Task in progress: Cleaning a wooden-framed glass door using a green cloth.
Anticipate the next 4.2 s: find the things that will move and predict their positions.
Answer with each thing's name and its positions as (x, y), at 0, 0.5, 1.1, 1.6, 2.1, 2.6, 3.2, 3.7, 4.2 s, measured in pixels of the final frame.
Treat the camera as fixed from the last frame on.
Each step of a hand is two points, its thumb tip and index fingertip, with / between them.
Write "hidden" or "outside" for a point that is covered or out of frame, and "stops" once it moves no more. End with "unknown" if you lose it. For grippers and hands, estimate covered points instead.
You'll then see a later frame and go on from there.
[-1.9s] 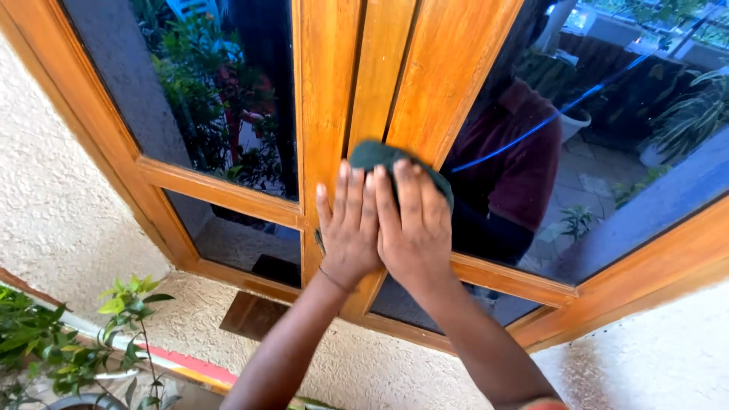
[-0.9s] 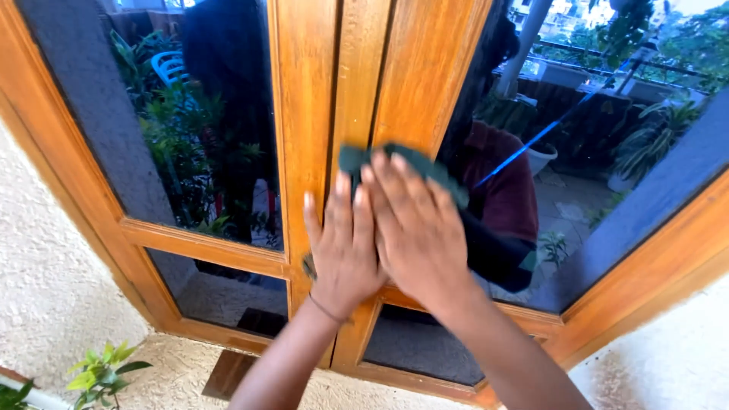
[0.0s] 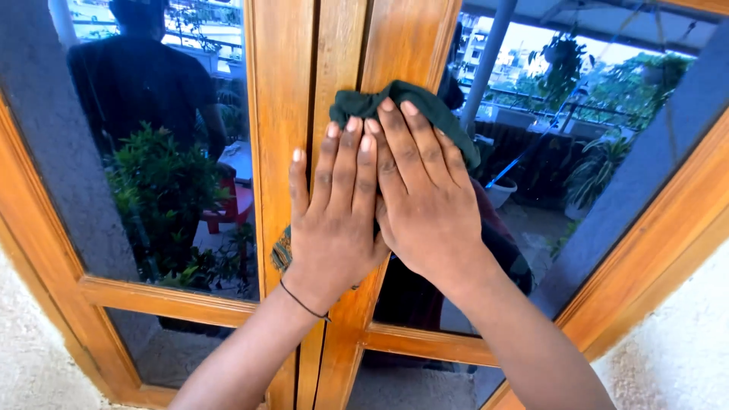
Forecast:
dark green cloth with gold border: (387, 154) (399, 103) (385, 90) (361, 168) (340, 158) (343, 249) (333, 331) (338, 361) (351, 208)
left hand: (383, 193)/(365, 130) (398, 145)/(376, 67) (395, 138)/(362, 56) (368, 205)/(328, 144) (361, 141)/(325, 81) (346, 285)/(302, 250) (334, 358)/(296, 335) (341, 386)/(303, 362) (361, 261)/(300, 221)
right hand: (383, 177)/(378, 117) (388, 122)/(392, 47) (374, 117)/(381, 43) (359, 173)/(347, 123) unknown

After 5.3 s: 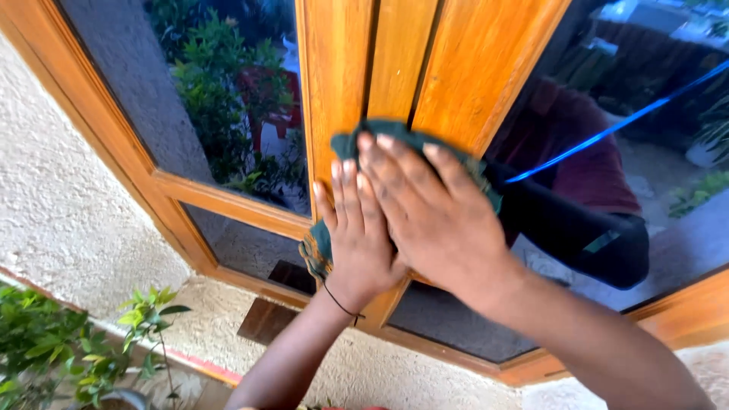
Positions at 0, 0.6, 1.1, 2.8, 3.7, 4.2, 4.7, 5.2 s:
dark green cloth with gold border: (399, 182) outside outside (270, 9) (315, 267) (300, 195) (318, 262) (325, 292)
left hand: (413, 231)/(358, 176) outside outside outside (347, 289)/(307, 263) (343, 233)/(290, 202) (351, 296)/(311, 264) (358, 321)/(327, 289)
right hand: (390, 210)/(370, 158) outside outside outside (325, 287)/(302, 258) (319, 225)/(288, 182) (336, 292)/(303, 262) (339, 321)/(319, 288)

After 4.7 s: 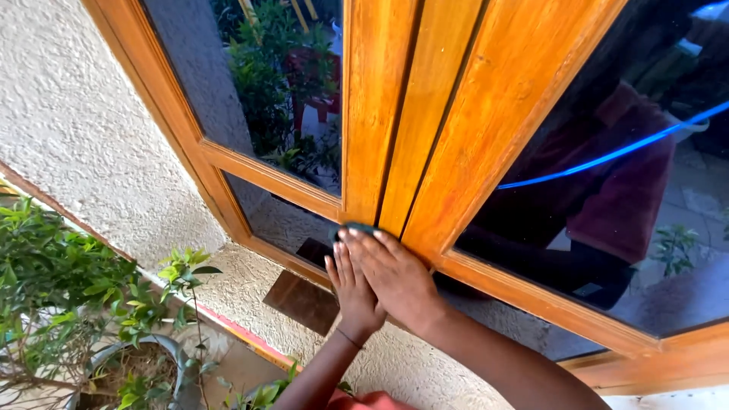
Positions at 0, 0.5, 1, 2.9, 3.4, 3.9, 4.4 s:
dark green cloth with gold border: (359, 245) (361, 275) (379, 242) (431, 136) (438, 287) (472, 206) (516, 58)
left hand: (387, 283)/(352, 246) (390, 308)/(364, 272) (414, 269)/(386, 228) (580, 123)/(620, 54) (452, 319)/(448, 280) (498, 247)/(489, 181) (631, 48)/outside
right hand: (373, 277)/(345, 243) (373, 305)/(357, 271) (407, 270)/(393, 228) (665, 147)/(673, 96) (444, 318)/(457, 284) (494, 243)/(514, 187) (646, 56)/outside

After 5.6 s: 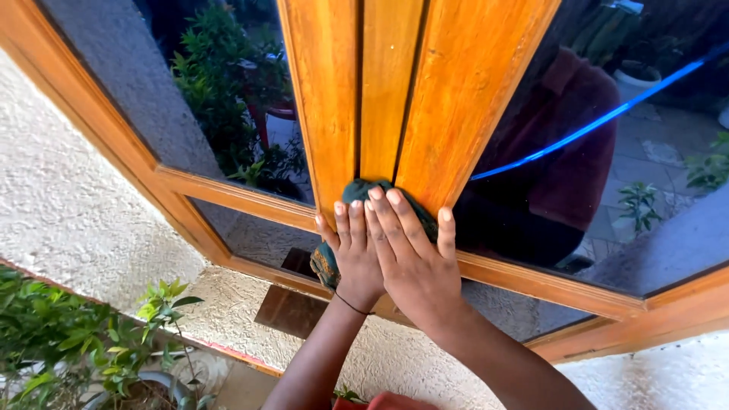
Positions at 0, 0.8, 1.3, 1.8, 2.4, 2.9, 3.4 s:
dark green cloth with gold border: (367, 222) (367, 272) (380, 259) (395, 254) (359, 225) (321, 194) (339, 199)
left hand: (395, 237)/(369, 204) (333, 356)/(326, 340) unknown
right hand: (383, 245)/(369, 207) (355, 299)/(368, 251) (358, 284)/(375, 239) (370, 278)/(385, 235) (368, 237)/(387, 194) (360, 195)/(359, 150) (386, 213)/(381, 167)

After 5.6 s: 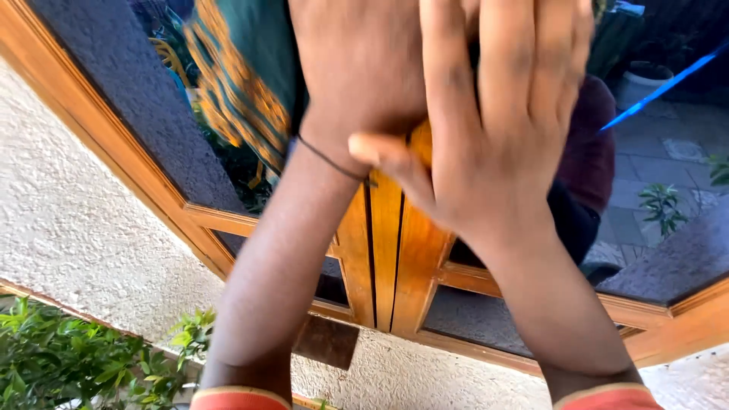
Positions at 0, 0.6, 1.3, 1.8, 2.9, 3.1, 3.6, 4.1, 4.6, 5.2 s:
dark green cloth with gold border: (256, 74) (400, 287) (351, 269) (302, 270) (278, 263) (244, 256) (225, 249) (232, 243) (177, 223) (271, 253)
left hand: (471, 9)/outside (398, 314)/(378, 288) (351, 289)/(333, 258) (324, 292)/(297, 260) (303, 286)/(280, 251) (269, 266)/(249, 236) (254, 255)/(238, 235) (253, 247)/(229, 218) (198, 223)/(182, 207) (311, 271)/(286, 231)
right hand: (362, 141)/(436, 7) (393, 307)/(401, 287) (354, 287)/(352, 266) (321, 291)/(306, 262) (299, 286)/(285, 256) (269, 269)/(254, 241) (246, 264)/(231, 235) (251, 252)/(236, 226) (194, 230)/(173, 206) (303, 273)/(288, 242)

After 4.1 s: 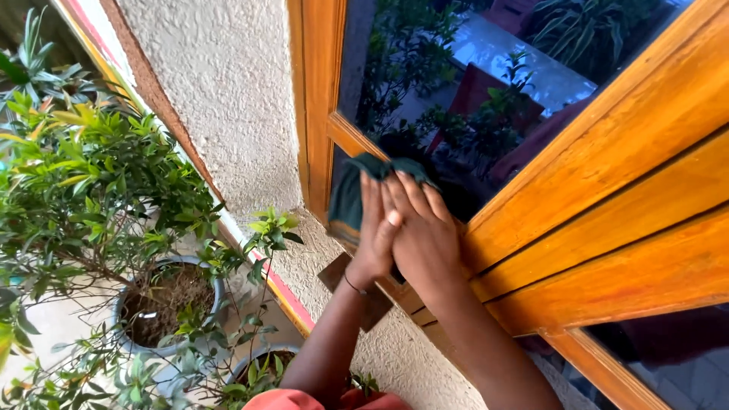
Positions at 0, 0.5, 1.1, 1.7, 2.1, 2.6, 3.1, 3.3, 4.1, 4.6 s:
dark green cloth with gold border: (374, 196) (319, 142) (404, 228) (426, 249) (434, 238) (456, 260) (452, 260) (465, 263) (448, 237) (386, 191)
left hand: (395, 213)/(378, 168) (335, 152)/(325, 127) (440, 271)/(425, 212) (472, 303)/(450, 230) (469, 282)/(435, 213) (502, 320)/(468, 242) (517, 303)/(463, 233) (517, 299)/(466, 231) (481, 264)/(440, 205) (422, 232)/(404, 179)
right hand: (388, 216)/(387, 181) (333, 158)/(327, 125) (425, 266)/(428, 227) (445, 293)/(454, 256) (452, 278)/(461, 240) (473, 307)/(484, 267) (485, 293)/(492, 258) (487, 296)/(496, 257) (474, 269)/(479, 237) (408, 233)/(427, 206)

